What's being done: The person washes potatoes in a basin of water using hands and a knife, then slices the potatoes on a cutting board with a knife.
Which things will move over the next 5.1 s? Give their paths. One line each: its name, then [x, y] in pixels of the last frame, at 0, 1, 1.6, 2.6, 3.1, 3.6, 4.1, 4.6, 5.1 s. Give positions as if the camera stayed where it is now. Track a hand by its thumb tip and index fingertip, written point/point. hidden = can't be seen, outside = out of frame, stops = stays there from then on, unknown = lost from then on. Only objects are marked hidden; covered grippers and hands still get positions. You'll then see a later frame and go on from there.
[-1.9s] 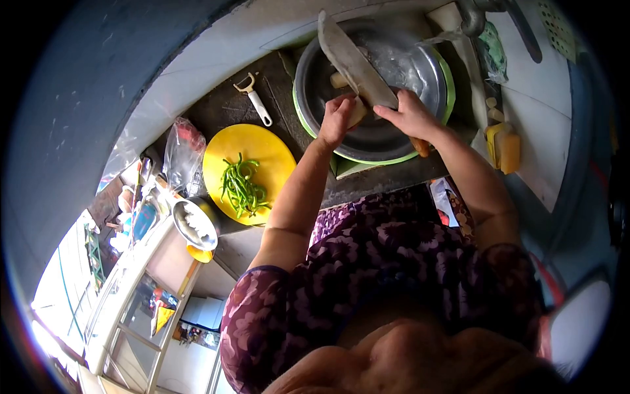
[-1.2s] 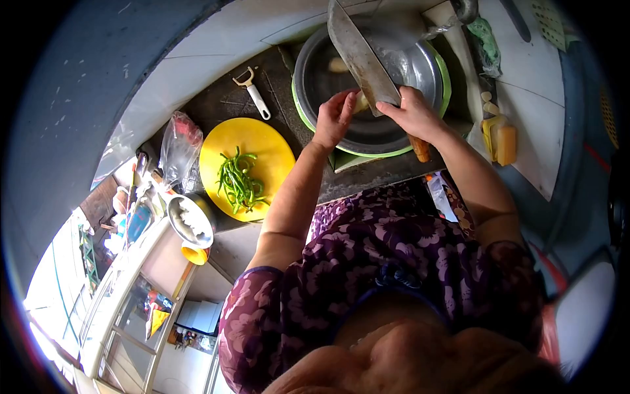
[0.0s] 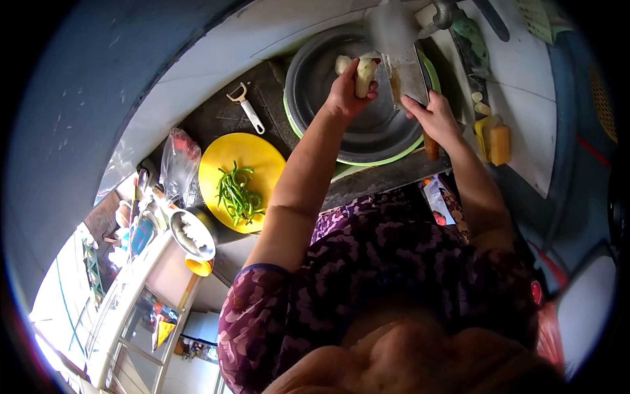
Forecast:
cleaver with wooden handle: [408, 79] [417, 78] [418, 74] [405, 67] [411, 69] [403, 69] [396, 69] [393, 70] [400, 72]
slender peeled potato: [365, 76] [367, 83] [381, 75] [373, 92] [380, 87] [373, 87] [370, 88] [363, 87] [360, 84]
left hand: [356, 60]/[376, 61] [362, 58]/[379, 69] [377, 53]/[395, 63] [378, 70]/[388, 79] [380, 71]/[384, 79] [365, 74]/[368, 79] [364, 72]/[365, 75] [355, 72]/[353, 75] [351, 70]/[347, 75]
right hand: [403, 99]/[406, 97] [409, 96]/[409, 95] [405, 88]/[408, 81] [399, 92]/[403, 86] [402, 88]/[407, 84] [395, 90]/[399, 85] [390, 92]/[400, 90] [389, 90]/[394, 84] [388, 89]/[390, 83]

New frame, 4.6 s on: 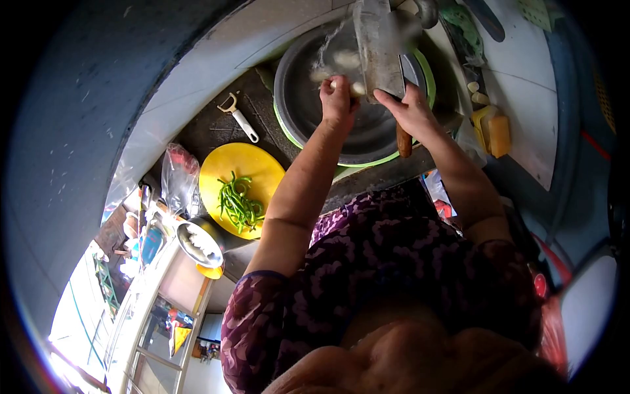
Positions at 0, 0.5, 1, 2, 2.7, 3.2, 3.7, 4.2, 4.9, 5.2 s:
cleaver with wooden handle: [382, 67] [390, 69] [387, 71] [349, 68] [368, 60] stops
slender peeled potato: [352, 89] [348, 86] [354, 103] hidden hidden hidden hidden [280, 211] [278, 201] [282, 190]
oval peeled potato: [346, 59] [346, 59] [346, 59] hidden hidden [354, 128] [274, 198] [256, 197] [253, 202] [250, 196]
stubby peeled potato: [320, 74] [320, 74] [320, 74] hidden hidden hidden [247, 242] [233, 241] [231, 236] [236, 231]
pile of green pepper strips: [238, 202] [238, 202] [238, 202] [238, 202] [238, 202] [238, 202] [238, 202] [225, 209] [209, 220] [209, 220]
left hand: [342, 74]/[340, 76] [337, 73]/[334, 78] [336, 82]/[336, 84] [346, 106]/[328, 98] [356, 124]/[343, 102] [349, 132]/[344, 119] [269, 229]/[252, 227] [249, 222]/[251, 216] [258, 220]/[236, 221] [258, 221]/[236, 223]
right hand: [377, 92]/[383, 84] [376, 91]/[379, 83] [381, 97]/[385, 88] [343, 85]/[354, 76] [346, 99]/[342, 88] [343, 115]/[338, 120] [271, 205]/[264, 190] [250, 208]/[244, 183] [259, 209]/[244, 194] [260, 207]/[245, 190]

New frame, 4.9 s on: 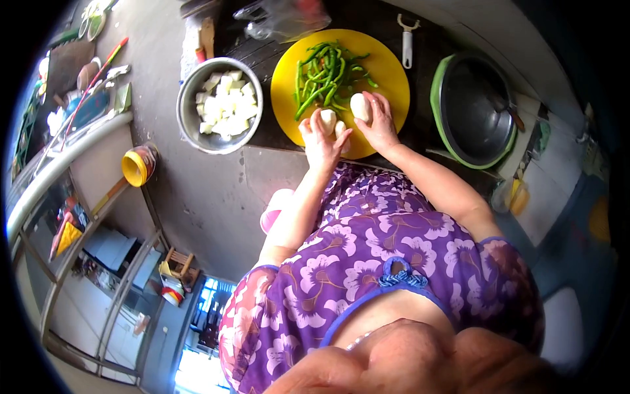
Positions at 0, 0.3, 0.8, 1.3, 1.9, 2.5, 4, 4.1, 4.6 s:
cleaver with wooden handle: [504, 104] [504, 104] [504, 104] [504, 104] [477, 99] [448, 107] [385, 100] stops
oval peeled potato: [361, 107] [371, 100] [354, 96] [339, 92] [339, 99] [337, 99] [359, 101] stops
left hand: [350, 131]/[316, 111] [344, 133]/[313, 113] [365, 110]/[364, 89] [345, 119]/[346, 107] [336, 128]/[343, 120] [344, 131]/[350, 122] [318, 90]/[303, 78] [324, 100]/[319, 90] [334, 84]/[326, 90]
right hand: [358, 120]/[366, 91] [364, 120]/[373, 89] [362, 124]/[364, 92] [550, 136]/[566, 140] [477, 104]/[482, 99] [441, 107]/[445, 109] [400, 125]/[403, 121] stops

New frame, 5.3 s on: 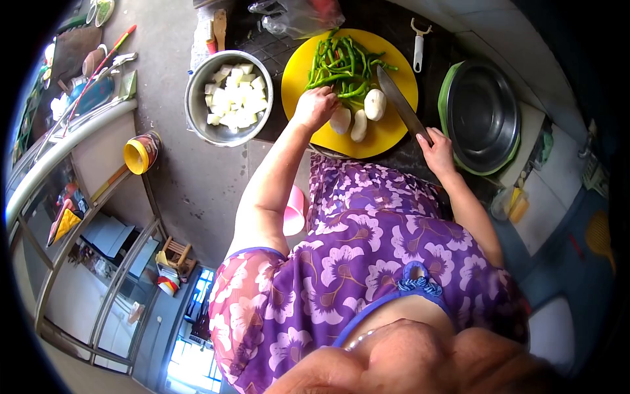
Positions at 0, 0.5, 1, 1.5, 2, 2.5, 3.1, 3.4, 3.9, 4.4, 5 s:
cleaver with wooden handle: [401, 103] [405, 105] [411, 99] [397, 93] [414, 94] [423, 92] [423, 88] [426, 90] [393, 115] [378, 123] [364, 113]
slender peeled potato: [359, 125] [359, 125] [359, 125] [360, 92] [371, 94] [371, 94] [394, 98] [424, 129] stops
oval peeled potato: [375, 104] [375, 104] [375, 104] [375, 104] [375, 104] [404, 88] [428, 101] stops
stubby peeled potato: [341, 120] [346, 117] [335, 117] [322, 112] [338, 109] [339, 114] [339, 114] [343, 114] [351, 123] [358, 120] [362, 122]
pile of green pepper strips: [344, 67] [362, 68] stops
left hand: [338, 105]/[335, 102] [354, 111]/[341, 100] [353, 125]/[342, 112] [366, 105]/[359, 95] [343, 115]/[334, 103] [405, 98]/[415, 86] [387, 97]/[385, 85] [350, 121]/[343, 109] [355, 133]/[351, 121] [359, 133]/[362, 125] [362, 132]/[365, 125]
right hand: [419, 135]/[423, 134] [422, 134]/[425, 131] [425, 128]/[429, 124] [413, 120]/[417, 117] [426, 117]/[429, 111] [428, 118]/[432, 117] [429, 116]/[434, 113] [433, 118]/[437, 113] [414, 138]/[413, 133] [410, 146]/[406, 134] [399, 134]/[390, 119]

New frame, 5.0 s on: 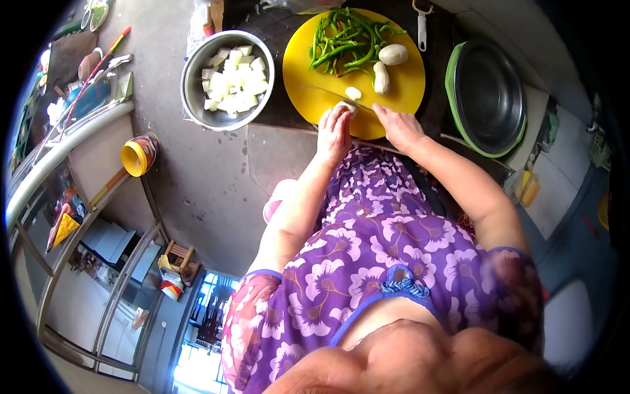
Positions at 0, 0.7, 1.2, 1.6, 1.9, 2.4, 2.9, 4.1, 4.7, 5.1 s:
cleaver with wooden handle: [346, 99] [351, 96] [349, 102] [363, 114] [350, 104] [364, 110] [355, 99] [350, 100] [365, 92] [361, 105]
left hand: [347, 120]/[350, 113] [350, 122]/[352, 115] [350, 117]/[352, 110] [349, 118]/[352, 112] [349, 119]/[352, 112] [355, 116]/[356, 110] [356, 115]/[357, 110] [357, 117]/[355, 108] [358, 115]/[350, 98] [357, 113]/[359, 108]
right hand: [390, 121]/[378, 105] [392, 121]/[380, 104] [390, 123]/[380, 109] [413, 143]/[401, 124] [391, 128]/[382, 112] [416, 139]/[402, 119] [403, 128]/[392, 111] [390, 122]/[381, 108] [389, 118]/[388, 104] [408, 132]/[396, 116]

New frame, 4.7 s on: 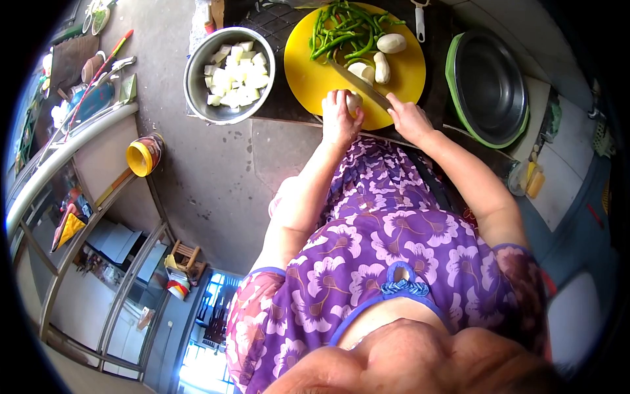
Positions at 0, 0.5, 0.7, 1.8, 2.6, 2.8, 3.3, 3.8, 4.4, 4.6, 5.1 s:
cleaver with wooden handle: [364, 87] [361, 99] [351, 92] [351, 96] [344, 87] [349, 83] [354, 85] [356, 99] [357, 99] [346, 92] [349, 94]
left hand: [358, 109]/[349, 93] [357, 108]/[359, 102] [356, 107]/[358, 102] [355, 107]/[357, 102] [355, 111]/[355, 98] [354, 110]/[349, 96] [353, 98]/[343, 101] [356, 114]/[361, 104] stops
right hand: [390, 112]/[388, 98] [408, 125]/[396, 109] [397, 117]/[384, 101] [396, 119]/[384, 103] [389, 111]/[376, 92] [384, 109]/[377, 92] [384, 112]/[380, 96] [407, 127]/[393, 109] [407, 126]/[393, 107] [391, 115]/[378, 99] [394, 118]/[382, 102]

